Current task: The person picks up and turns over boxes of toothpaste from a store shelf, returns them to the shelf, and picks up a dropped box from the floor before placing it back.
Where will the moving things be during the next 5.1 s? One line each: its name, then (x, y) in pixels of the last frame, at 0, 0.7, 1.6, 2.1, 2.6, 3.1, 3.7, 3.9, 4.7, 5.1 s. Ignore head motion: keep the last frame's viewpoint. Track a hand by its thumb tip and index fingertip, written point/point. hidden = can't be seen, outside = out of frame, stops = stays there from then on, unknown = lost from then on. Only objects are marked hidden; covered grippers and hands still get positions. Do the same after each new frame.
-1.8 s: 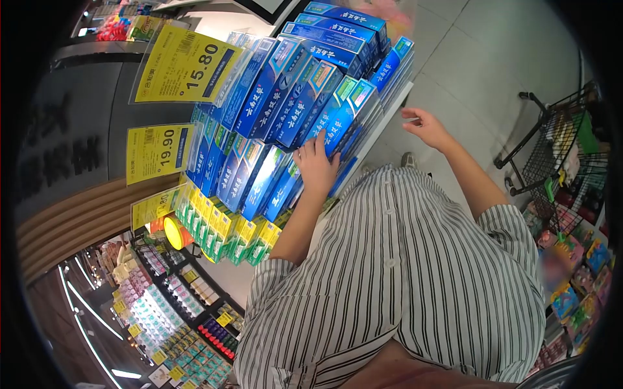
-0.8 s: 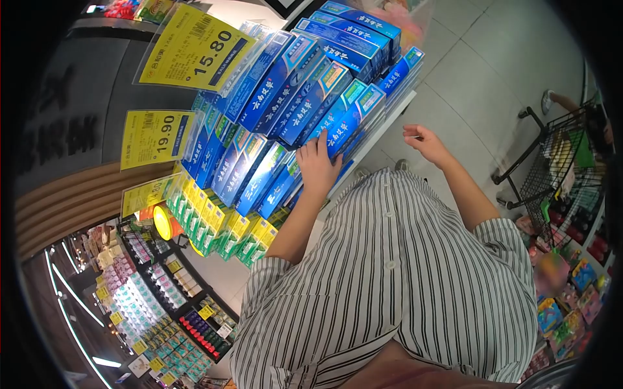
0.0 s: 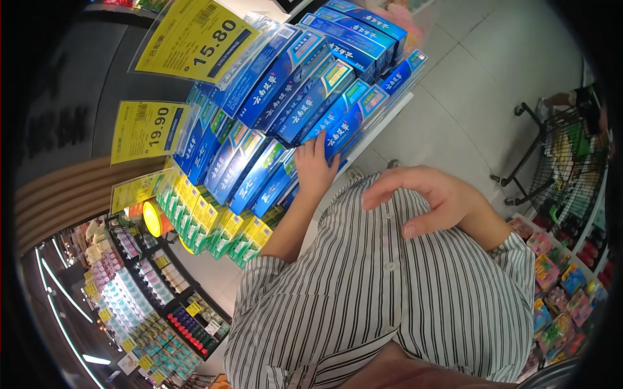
right hand: (403, 236)/(368, 192) (468, 321)/(409, 322) (499, 338)/(448, 358) (517, 328)/(476, 355) (522, 326)/(480, 346) (528, 326)/(478, 344) (520, 331)/(472, 344) (522, 335)/(469, 349) (513, 346)/(468, 355) (475, 364)/(467, 355)

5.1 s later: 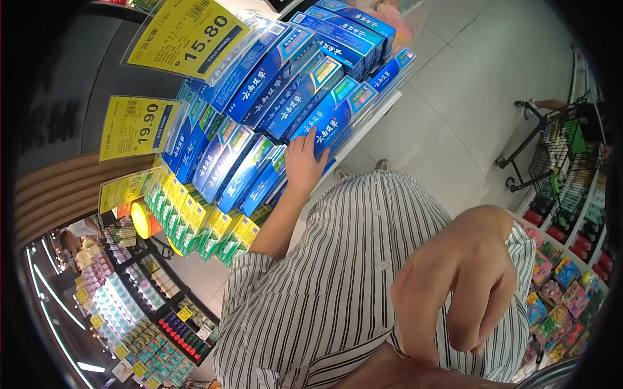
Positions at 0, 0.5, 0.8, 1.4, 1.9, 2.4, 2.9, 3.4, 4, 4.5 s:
blue Yunnan herbal toothpaste box: (345, 118) (345, 118) (345, 118) (345, 118) (345, 118) (345, 118) (348, 115) (371, 144) (375, 153) (367, 158)
left hand: (326, 151)/(314, 129) (326, 152)/(313, 128) (326, 151)/(314, 128) (326, 149)/(315, 124) (327, 148)/(317, 123) (325, 146)/(337, 116) (330, 146)/(316, 128) (342, 166)/(341, 146) (335, 177)/(331, 138) (329, 156)/(334, 154)
right hand: (483, 348)/(473, 340) (496, 341)/(477, 335) (501, 342)/(480, 333) (528, 295)/(498, 299) (544, 292)/(507, 307) (527, 307)/(489, 315) (508, 296)/(476, 296) (432, 114)/(418, 105) (447, 134)/(420, 113) (414, 131)/(399, 129)

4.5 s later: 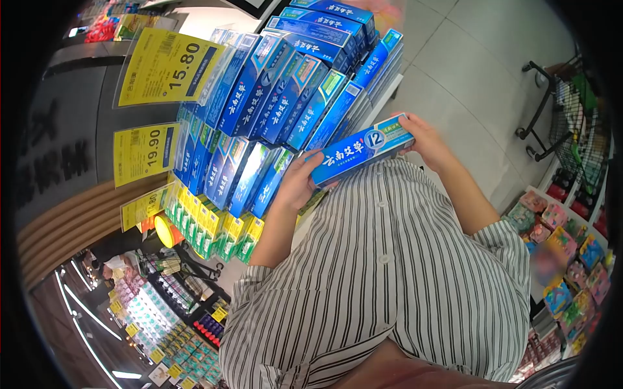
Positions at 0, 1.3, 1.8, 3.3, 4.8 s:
blue Yunnan herbal toothpaste box: (361, 150) (315, 109) (308, 104) (298, 116) (298, 116)
left hand: (319, 155)/(327, 150) (309, 147)/(286, 132) (301, 142)/(282, 128) (292, 169)/(283, 159) (273, 194)/(261, 187)
right hand: (403, 116)/(391, 116) (343, 86)/(338, 64) (338, 84)/(341, 70) (336, 134)/(333, 120) (362, 163)/(363, 165)

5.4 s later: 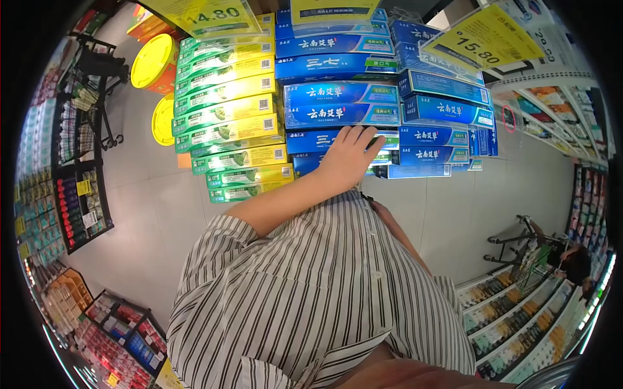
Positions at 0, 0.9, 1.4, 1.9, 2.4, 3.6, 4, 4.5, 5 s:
blue Sanqi toothpaste box with green label: (342, 176) (342, 176) (342, 176) (342, 176) (342, 176) (341, 164) (367, 203) (379, 233) (349, 192)
left hand: (367, 158)/(381, 140) (368, 169)/(376, 160) (372, 150)/(372, 147) (371, 150)/(378, 147) (375, 157)/(384, 150) (345, 172)/(343, 162) (366, 209)/(369, 197) (370, 223)/(372, 222) (328, 179)/(333, 183)
right hand: (368, 206)/(362, 205) (378, 205)/(375, 200) (378, 199)/(375, 190) (369, 192)/(365, 184) (376, 220)/(377, 216) (369, 260)/(374, 257) (377, 253)/(386, 250) (384, 257)/(394, 243) (370, 205)/(380, 190)

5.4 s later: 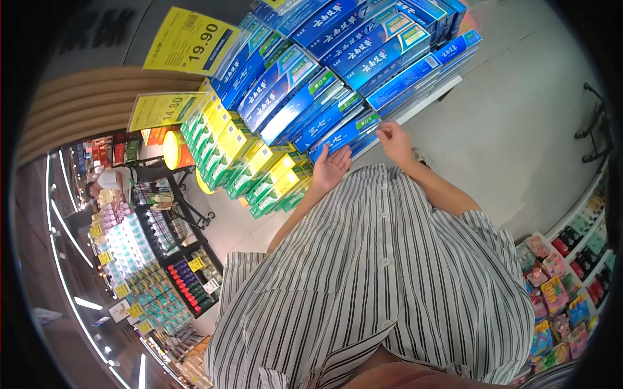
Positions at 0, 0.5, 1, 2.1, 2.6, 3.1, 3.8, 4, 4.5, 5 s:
blue Sanqi toothpaste box with green label: (298, 105) (298, 105) (298, 105) (300, 115) (319, 124) stops
left hand: (323, 144)/(344, 147) (337, 146)/(349, 148) (335, 140)/(345, 141) (282, 115)/(314, 117) (302, 125)/(323, 124) (305, 119)/(332, 123) (349, 138)/(361, 137) (352, 137)/(359, 132) (360, 171)/(358, 165) (339, 245)/(337, 243)
right hand: (377, 133)/(382, 124) (367, 143)/(369, 132) (405, 165)/(405, 163) (414, 164)/(412, 163) (415, 163)/(412, 161) (413, 161)/(410, 161) (413, 158)/(409, 157) (418, 157)/(413, 156) (420, 162)/(417, 161) (454, 168)/(450, 166)

